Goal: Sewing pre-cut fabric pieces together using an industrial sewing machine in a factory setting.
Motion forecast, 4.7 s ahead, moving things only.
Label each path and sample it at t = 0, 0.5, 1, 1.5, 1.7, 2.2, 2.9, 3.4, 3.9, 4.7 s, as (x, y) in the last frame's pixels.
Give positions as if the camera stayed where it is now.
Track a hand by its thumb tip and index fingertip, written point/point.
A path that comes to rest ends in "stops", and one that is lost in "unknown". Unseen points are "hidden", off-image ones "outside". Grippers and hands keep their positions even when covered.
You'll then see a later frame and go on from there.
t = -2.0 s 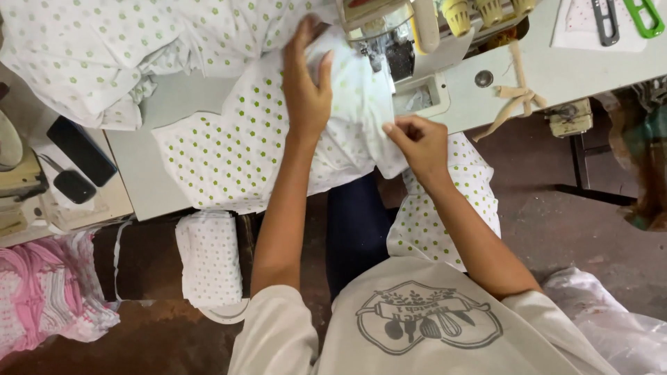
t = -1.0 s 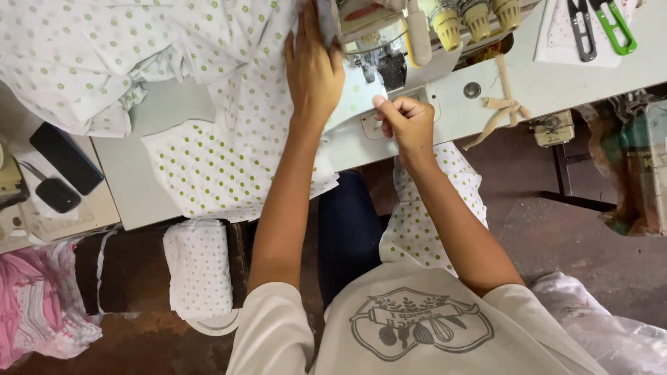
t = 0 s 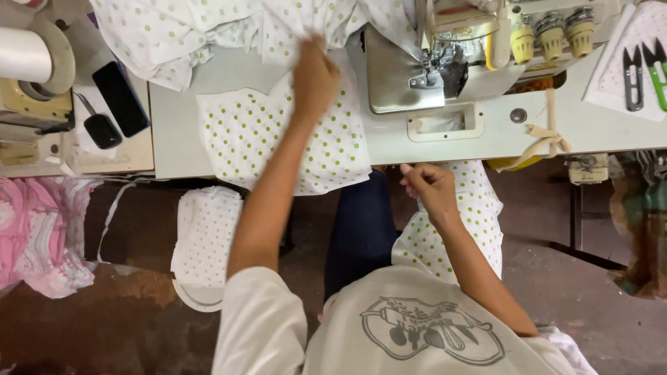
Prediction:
white green-dotted fabric panel: (276, 133) (277, 139) (333, 172) (410, 126) (423, 156) (423, 156) (423, 156) (423, 156) (423, 156) (386, 157)
white green-dotted fabric panel: (448, 229) (448, 229) (448, 229) (448, 229) (448, 229) (456, 233) (479, 220) (469, 227) (541, 227) (409, 136)
left hand: (330, 56)/(321, 38) (319, 95)/(318, 94) (376, 80)/(380, 85) (426, 106)/(408, 70) (412, 189)/(421, 186) (394, 262)/(398, 257) (411, 253)/(410, 252) (464, 202)/(452, 202) (415, 210)/(419, 209) (421, 85)/(415, 91)
right hand: (402, 166)/(405, 183) (341, 155)/(348, 119) (380, 183)/(383, 172) (443, 193)/(446, 196) (471, 214)/(473, 207) (478, 248)/(478, 241) (524, 206)/(528, 211) (484, 241)/(491, 231) (508, 278)/(507, 273) (432, 149)/(433, 148)

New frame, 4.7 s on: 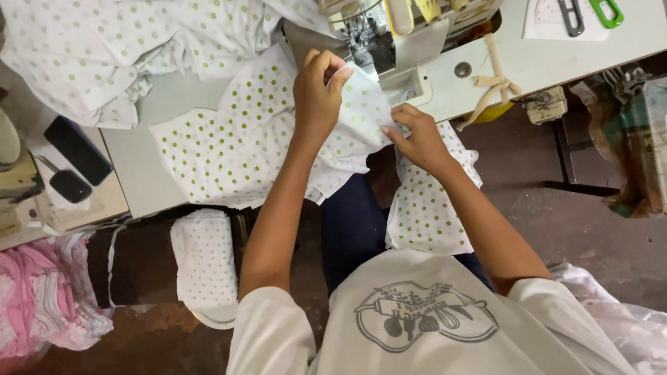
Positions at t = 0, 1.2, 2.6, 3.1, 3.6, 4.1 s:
white green-dotted fabric panel: (333, 151) (293, 224) (338, 105) (290, 98) (270, 69) (260, 53)
white green-dotted fabric panel: (349, 125) (291, 218) (338, 100) (289, 93) (269, 64) (258, 48)
left hand: (347, 72)/(343, 79) (205, 184)/(205, 186) (320, 141)/(296, 116) (344, 66)/(321, 35) (298, 13)/outside (266, 77)/(279, 94)
right hand: (384, 129)/(386, 127) (429, 237)/(442, 225) (369, 100)/(370, 102) (378, 121)/(378, 128) (369, 79)/(387, 108) (425, 130)/(430, 154)

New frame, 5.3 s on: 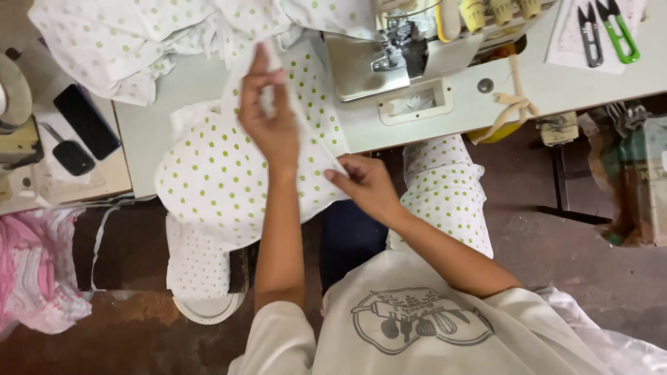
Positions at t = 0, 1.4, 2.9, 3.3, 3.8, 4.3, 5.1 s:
white green-dotted fabric panel: (250, 167) (330, 150) (338, 145) (340, 181) (346, 188) (362, 111) (361, 105)
white green-dotted fabric panel: (446, 203) (441, 211) (372, 125) (364, 198) (319, 218) (368, 98) (370, 87)
left hand: (284, 79)/(286, 85) (400, 227)/(402, 227) (379, 71)/(375, 75) (272, 141)/(263, 143) (261, 176)/(265, 169) (364, 50)/(371, 44) (347, 42)/(345, 25)
right hand: (328, 175)/(326, 174) (448, 235)/(446, 223) (402, 141)/(408, 142) (429, 203)/(430, 195) (433, 224)/(443, 216) (422, 143)/(432, 119) (394, 120)/(401, 134)

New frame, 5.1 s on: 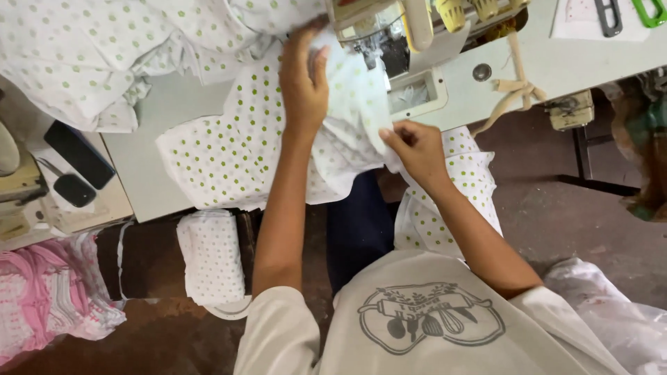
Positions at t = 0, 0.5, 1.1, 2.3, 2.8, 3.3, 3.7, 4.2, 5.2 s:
white green-dotted fabric panel: (344, 120) (290, 121) (276, 84) (229, 62) (229, 62) (229, 62) (229, 62) (283, 17) (316, 24)
white green-dotted fabric panel: (344, 115) (290, 120) (274, 80) (230, 56) (230, 56) (230, 56) (230, 56) (283, 15) (316, 22)
white green-dotted fabric panel: (235, 146) (235, 146) (235, 146) (235, 146) (235, 146) (235, 146) (235, 146) (235, 146) (227, 163)
heap of dotted white garments: (120, 47) (120, 47) (120, 47) outside outside (91, 14) (79, 25) (111, 90) (111, 90)
left hand: (320, 53)/(315, 34) (306, 115)/(284, 80) (325, 22)/outside outside unknown
right hand: (382, 130)/(391, 144) (387, 140)/(386, 146) (383, 82)/(403, 111) (413, 80)/(422, 108) (427, 84)/(435, 114) (425, 79)/(430, 107) (424, 81)/(432, 109) (418, 86)/(426, 109) (355, 163)/(362, 171)

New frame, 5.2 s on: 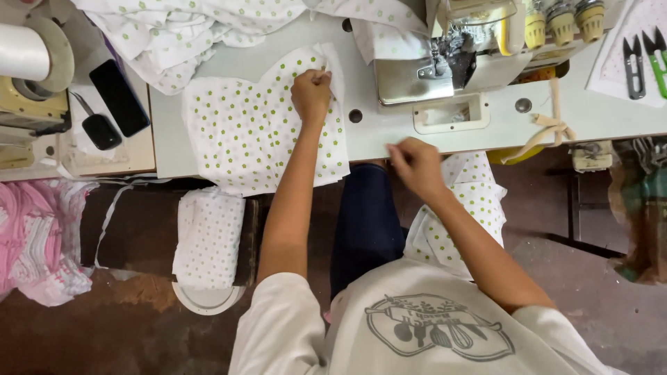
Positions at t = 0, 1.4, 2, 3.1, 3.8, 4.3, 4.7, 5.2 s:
white green-dotted fabric panel: (266, 125) (343, 131) (343, 131) (343, 131) (354, 143) (360, 197) (354, 200) (316, 167)
white green-dotted fabric panel: (459, 219) (459, 219) (459, 218) (377, 195) (367, 137) (371, 200) (364, 203) (325, 172)
left hand: (330, 73)/(328, 75) (433, 158)/(437, 153) (452, 217)/(451, 219) (384, 114)/(379, 109) (433, 102)/(425, 100) (455, 168)/(453, 171) (404, 193)/(425, 202) (355, 179)/(344, 181)
right hand: (391, 146)/(396, 155) (494, 197)/(489, 191) (485, 237)/(482, 234) (443, 238)/(436, 238) (423, 154)/(428, 153) (436, 208)/(463, 194) (397, 211)/(419, 199) (363, 185)/(371, 173)

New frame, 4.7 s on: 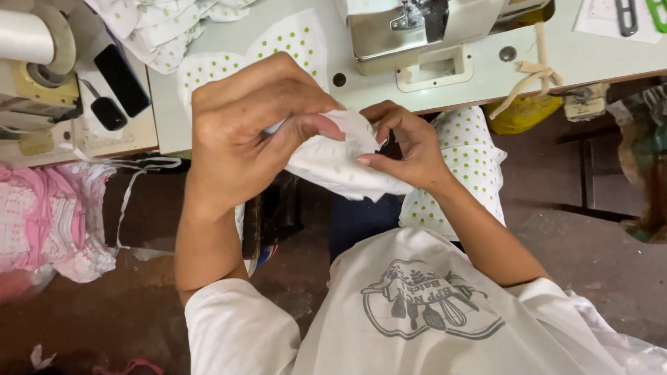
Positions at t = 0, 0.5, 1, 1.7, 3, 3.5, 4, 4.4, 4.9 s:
white green-dotted fabric panel: (333, 161) (297, 133) (282, 197) (395, 130) (383, 99) (369, 83) (328, 76) (320, 47) (327, 34)
white green-dotted fabric panel: (333, 156) (294, 128) (277, 200) (380, 125) (387, 75) (374, 60) (330, 53) (321, 25) (321, 18)
left hand: (314, 99)/(335, 108) (267, 88)/(265, 96) (160, 175)/(157, 180) (293, 121)/(286, 114) (421, 47)/(415, 24) (364, 79)/(343, 51) (390, 35)/outside outside (324, 46)/(345, 84)
right hand: (359, 158)/(380, 143) (331, 138)/(338, 125) (395, 190)/(386, 177) (474, 138)/(482, 132) (440, 75)/(439, 75) (404, 68)/(404, 71) (410, 93)/(409, 99) (412, 41)/(428, 68) (461, 100)/(468, 128)

